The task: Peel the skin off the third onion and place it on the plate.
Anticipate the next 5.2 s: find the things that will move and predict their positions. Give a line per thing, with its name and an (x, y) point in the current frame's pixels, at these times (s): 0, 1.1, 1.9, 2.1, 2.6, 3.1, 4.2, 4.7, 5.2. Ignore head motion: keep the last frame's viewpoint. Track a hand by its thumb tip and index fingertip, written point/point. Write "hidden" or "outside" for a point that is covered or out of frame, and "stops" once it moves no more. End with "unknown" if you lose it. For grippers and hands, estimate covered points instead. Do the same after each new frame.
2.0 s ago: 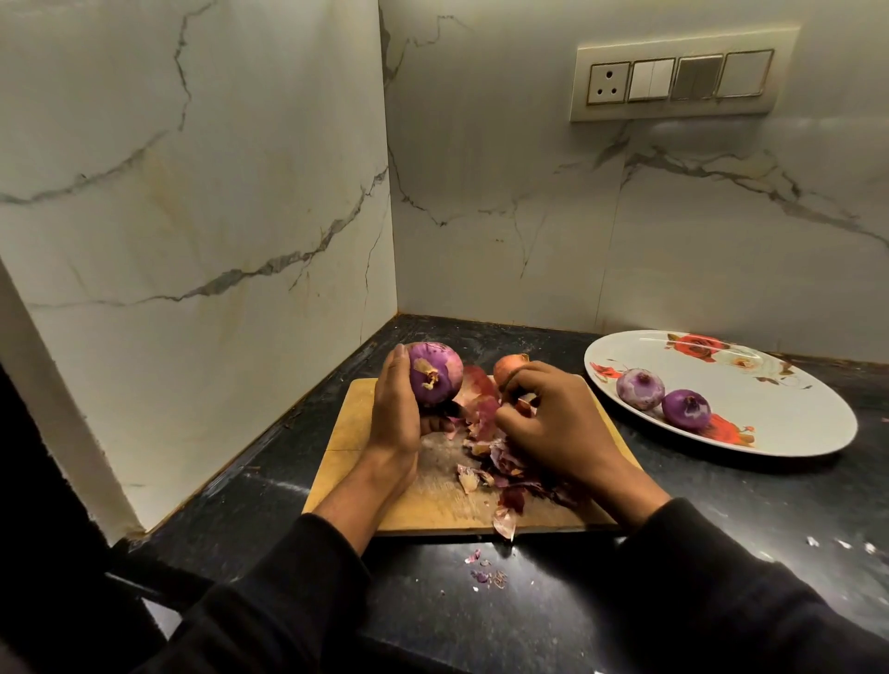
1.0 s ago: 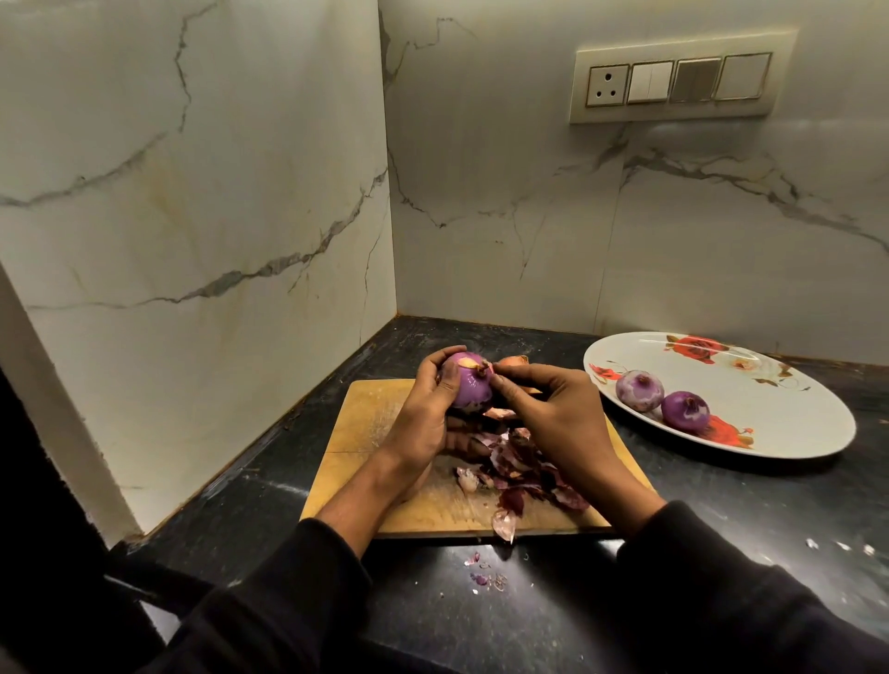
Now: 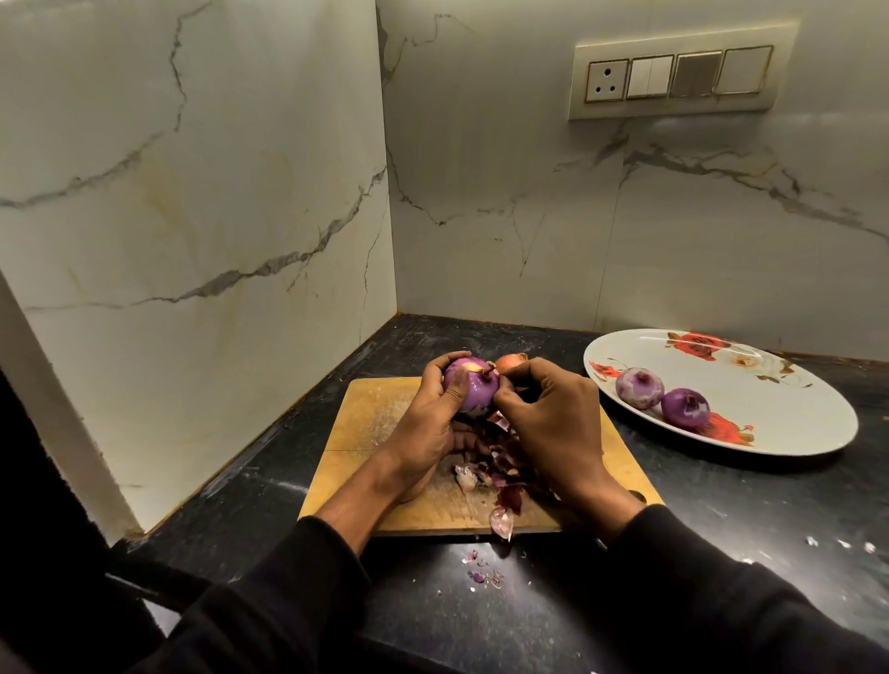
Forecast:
large purple onion: (471, 385) (473, 388) (473, 387) (475, 386) (475, 386) (484, 382) (456, 373) (466, 384) (466, 394)
left hand: (467, 371)/(475, 358) (465, 370)/(481, 362) (461, 368)/(475, 368) (476, 372)/(481, 366) (473, 374)/(482, 366) (461, 366)/(479, 365) (422, 354)/(464, 364) (456, 357)/(469, 359) (462, 364)/(475, 372)
right hand: (497, 382)/(497, 377) (498, 378)/(500, 375) (502, 376)/(494, 367) (506, 373)/(496, 363) (501, 370)/(499, 368) (523, 367)/(523, 368) (488, 402)/(479, 385) (482, 383)/(484, 359) (485, 385)/(483, 368)

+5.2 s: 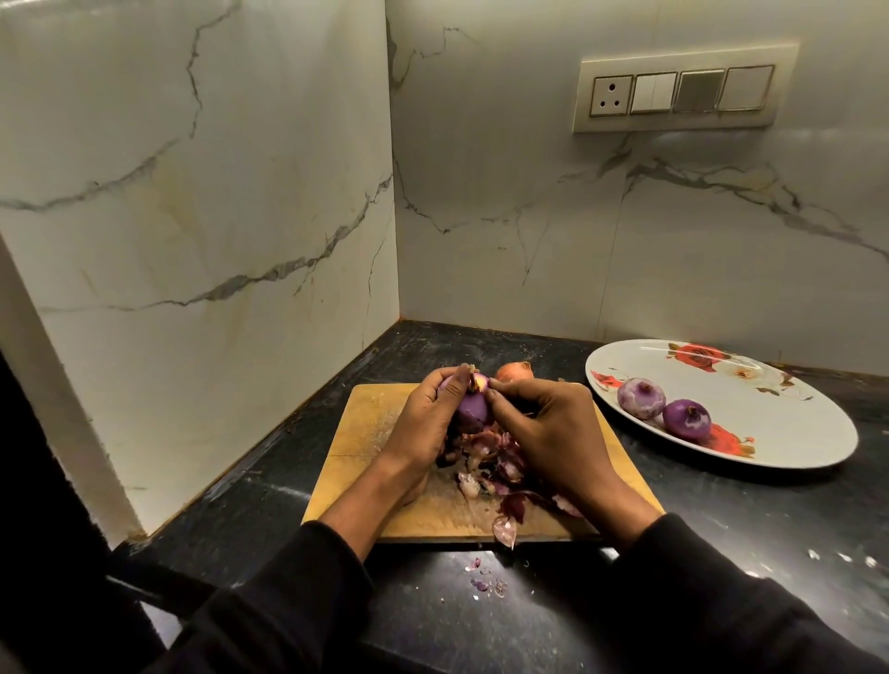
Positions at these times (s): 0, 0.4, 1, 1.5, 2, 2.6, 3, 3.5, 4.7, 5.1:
large purple onion: (469, 402) (469, 404) (468, 406) (470, 405) (477, 404) (485, 400) (486, 401) (483, 398) (492, 401) (476, 383)
purple onion skin piece: hidden hidden hidden hidden hidden hidden hidden (523, 390) (554, 376) (555, 379)
left hand: (467, 371)/(479, 380) (473, 363)/(477, 378) (477, 370)/(480, 384) (478, 370)/(482, 382) (475, 372)/(484, 382) (467, 378)/(484, 374) (465, 381)/(489, 371) (459, 380)/(489, 369) (500, 411)/(496, 368) (466, 371)/(469, 358)
right hand: (489, 393)/(487, 376) (490, 394)/(486, 389) (486, 397)/(479, 390) (489, 388)/(488, 377) (504, 383)/(503, 379) (518, 373)/(513, 376) (510, 370)/(499, 381) (540, 370)/(520, 391) (533, 369)/(524, 378) (536, 378)/(520, 376)

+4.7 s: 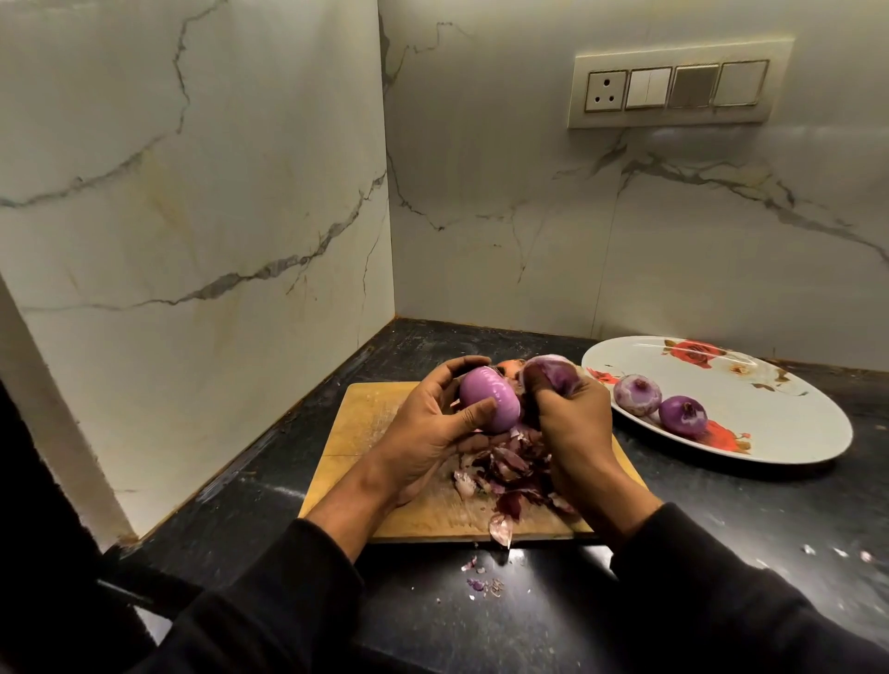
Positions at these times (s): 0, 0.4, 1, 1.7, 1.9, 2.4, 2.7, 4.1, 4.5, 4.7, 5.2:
large purple onion: (488, 399) (472, 382) (459, 375) (465, 389) (466, 390) (472, 392) stops
purple onion skin piece: (550, 374) (551, 376) (532, 401) (507, 434) (507, 434) hidden hidden hidden hidden hidden hidden
purple onion skin piece: hidden hidden hidden hidden hidden hidden hidden hidden (498, 365) (508, 367) (513, 379)
left hand: (495, 409)/(492, 366) (461, 370)/(465, 356) (456, 361)/(452, 373) (465, 369)/(470, 375) (465, 372)/(472, 377) (470, 375)/(475, 378) (462, 370)/(472, 377) (455, 364)/(479, 373) (449, 359)/(474, 373) (450, 362)/(480, 367) (452, 372)/(475, 367)
right hand: (529, 367)/(520, 376) (532, 376)/(516, 373) (473, 393)/(485, 362) (494, 382)/(484, 368) (494, 382)/(484, 370) (499, 382)/(493, 372) (496, 377)/(493, 367) (481, 383)/(488, 354) (508, 373)/(504, 361) (518, 367)/(511, 361) (512, 360)/(503, 361)

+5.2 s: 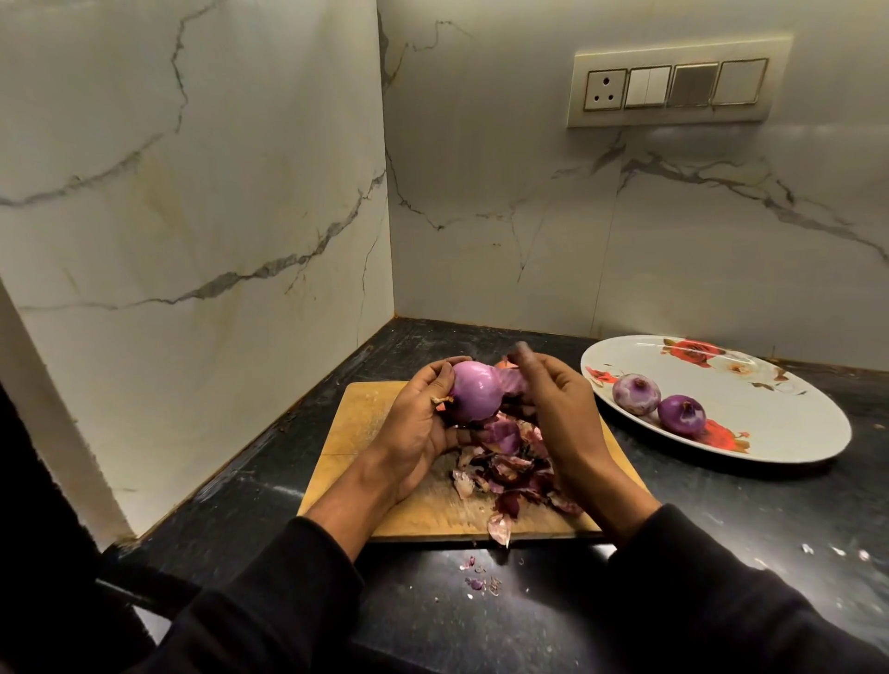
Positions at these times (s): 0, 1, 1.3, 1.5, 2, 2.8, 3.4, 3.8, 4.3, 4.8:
large purple onion: (474, 391) (470, 393) (479, 399) (481, 395) (467, 390) (449, 378) (463, 398) (462, 379) (458, 384) (461, 392)
left hand: (450, 371)/(474, 366) (465, 379)/(473, 359) (487, 395)/(486, 366) (483, 386)/(487, 362) (466, 373)/(474, 352) (427, 347)/(458, 352) (446, 364)/(482, 369) (442, 353)/(468, 365) (441, 345)/(466, 372) (451, 356)/(479, 387)
right hand: (510, 359)/(502, 360) (497, 370)/(497, 359) (505, 380)/(501, 369) (523, 370)/(513, 363) (489, 372)/(489, 387) (479, 379)/(485, 384) (492, 378)/(491, 398) (480, 379)/(486, 361) (485, 387)/(483, 360) (487, 393)/(487, 392)

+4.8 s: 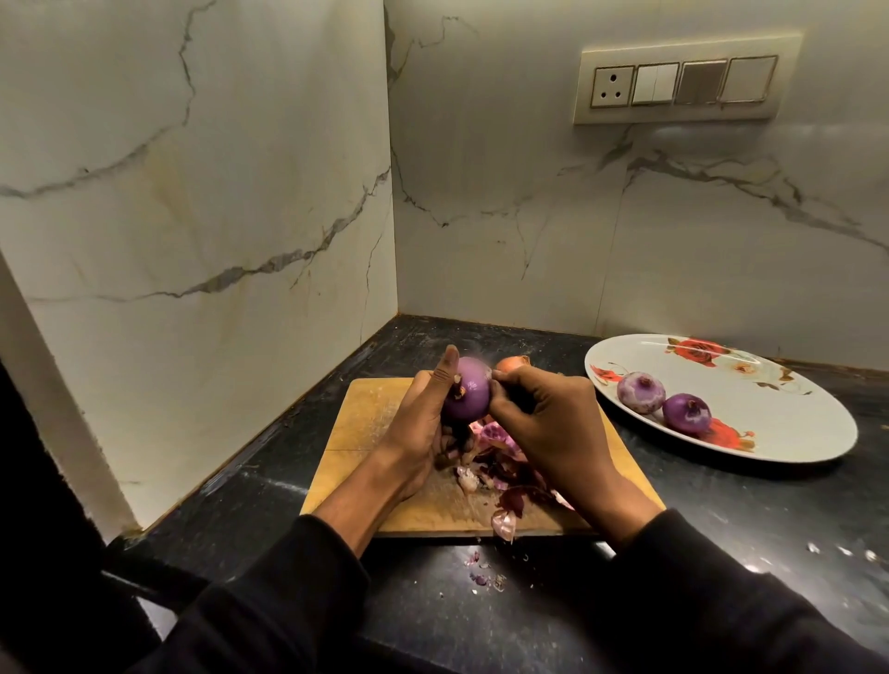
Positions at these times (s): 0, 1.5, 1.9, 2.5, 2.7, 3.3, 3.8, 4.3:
purple onion skin piece: hidden hidden hidden (502, 369) (503, 369) (526, 363) (527, 375) hidden
left hand: (456, 352)/(484, 383) (471, 354)/(465, 381) (478, 356)/(470, 385) (468, 362)/(478, 377) (465, 363)/(484, 373) (469, 366)/(485, 362) (445, 349)/(462, 358) (454, 351)/(458, 370)
right hand: (492, 389)/(492, 388) (493, 381)/(489, 367) (500, 383)/(496, 381) (519, 363)/(512, 360) (521, 350)/(512, 357) (537, 356)/(514, 365) (542, 368)/(526, 354) (479, 383)/(487, 355)

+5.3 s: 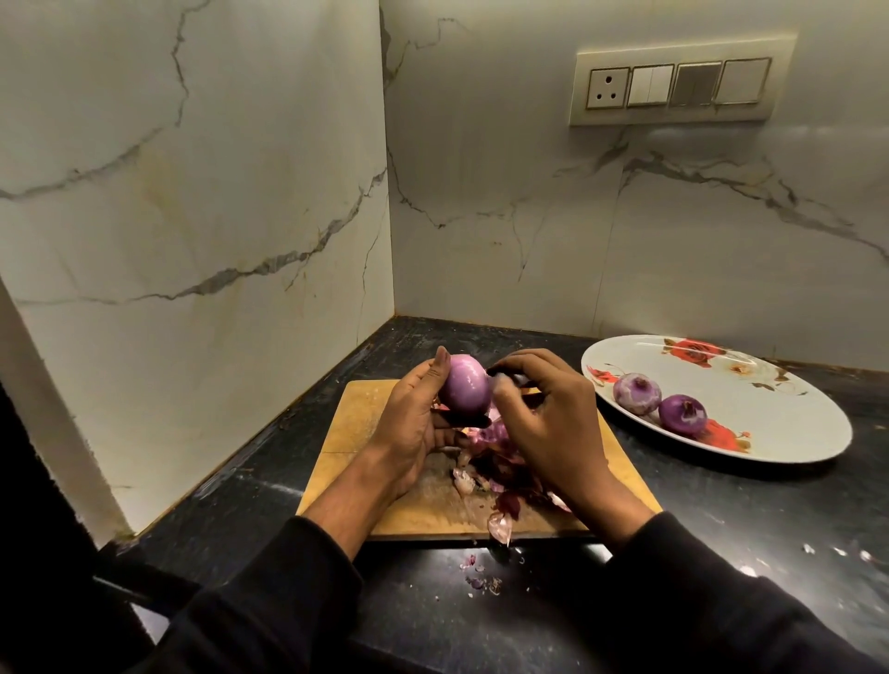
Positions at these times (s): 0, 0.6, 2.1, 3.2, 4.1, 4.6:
left hand: (443, 354)/(469, 371) (473, 366)/(474, 371) (438, 346)/(459, 367) (452, 350)/(476, 376) (438, 351)/(469, 382) (453, 352)/(465, 378)
right hand: (498, 378)/(492, 371) (500, 384)/(497, 368) (482, 397)/(482, 389) (494, 373)/(491, 397) (481, 377)/(482, 375) (490, 391)/(489, 388)

